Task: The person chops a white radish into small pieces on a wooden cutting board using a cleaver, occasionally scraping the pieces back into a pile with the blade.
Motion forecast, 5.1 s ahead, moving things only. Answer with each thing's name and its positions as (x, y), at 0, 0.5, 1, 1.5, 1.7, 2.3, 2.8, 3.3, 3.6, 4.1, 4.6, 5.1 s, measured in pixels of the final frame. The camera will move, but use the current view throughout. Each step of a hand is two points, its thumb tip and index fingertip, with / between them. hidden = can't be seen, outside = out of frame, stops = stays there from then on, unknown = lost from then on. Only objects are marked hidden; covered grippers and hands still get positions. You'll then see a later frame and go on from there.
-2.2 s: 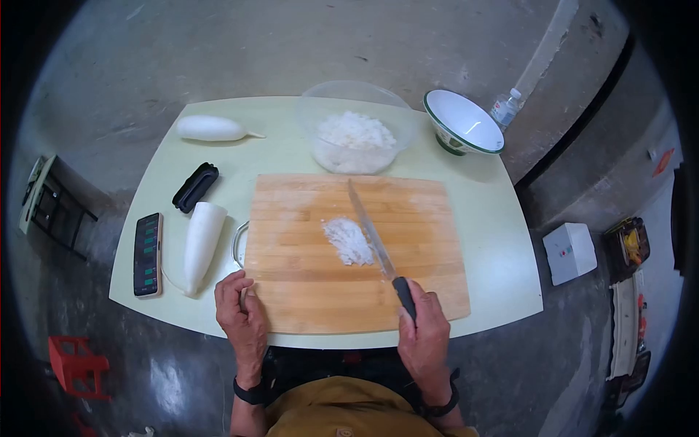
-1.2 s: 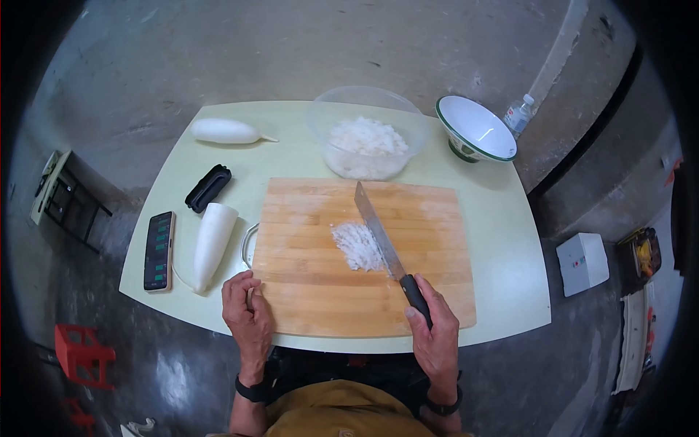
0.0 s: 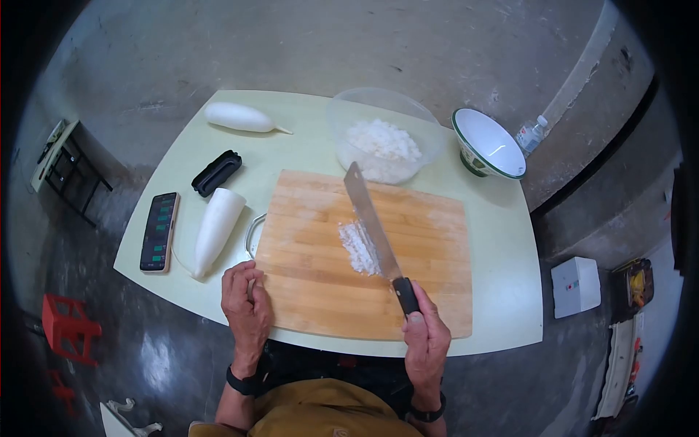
cleaver with black handle: (378, 238) (382, 240) (377, 239) (379, 240) (375, 242) (377, 241) (376, 240) (381, 239) (379, 244) (387, 241) (384, 239) (395, 237)
right hand: (409, 312)/(411, 286) (410, 311)/(412, 285) (407, 311)/(411, 284) (408, 311)/(411, 288) (407, 310)/(410, 284) (410, 307)/(413, 283) (411, 307)/(413, 281) (412, 307)/(414, 283) (416, 306)/(417, 282) (422, 305)/(424, 282) (420, 304)/(424, 279) (426, 304)/(428, 281)

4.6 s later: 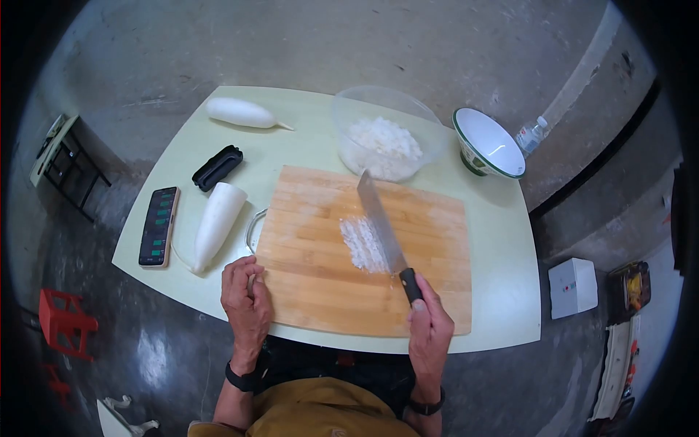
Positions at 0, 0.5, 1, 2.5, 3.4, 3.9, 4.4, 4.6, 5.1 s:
cleaver with black handle: (386, 235) (397, 233) (397, 233) (397, 234) (405, 238) (405, 236) (411, 236) (403, 238) (370, 243)
right hand: (421, 300)/(425, 275) (427, 300)/(429, 277) (427, 300)/(429, 277) (430, 300)/(430, 279) (434, 297)/(435, 276) (434, 296)/(436, 275) (438, 297)/(439, 276) (432, 301)/(434, 279) (406, 305)/(408, 280)

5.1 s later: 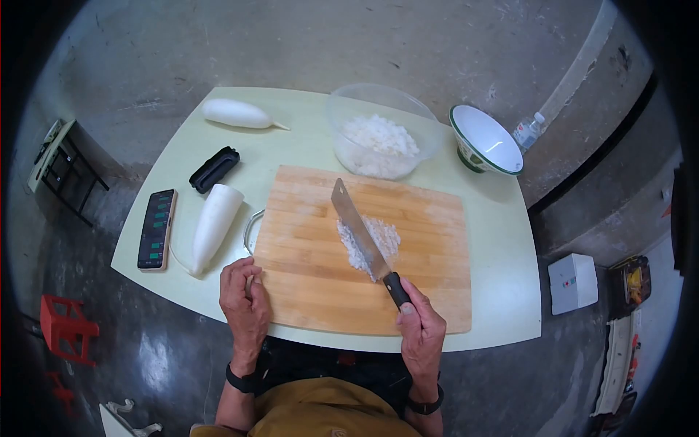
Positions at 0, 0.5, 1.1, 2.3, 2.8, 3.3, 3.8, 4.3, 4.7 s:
cleaver with black handle: (367, 243) (366, 241) (367, 241) (374, 237) (369, 237) (372, 233) (382, 229) (380, 229) (381, 236)

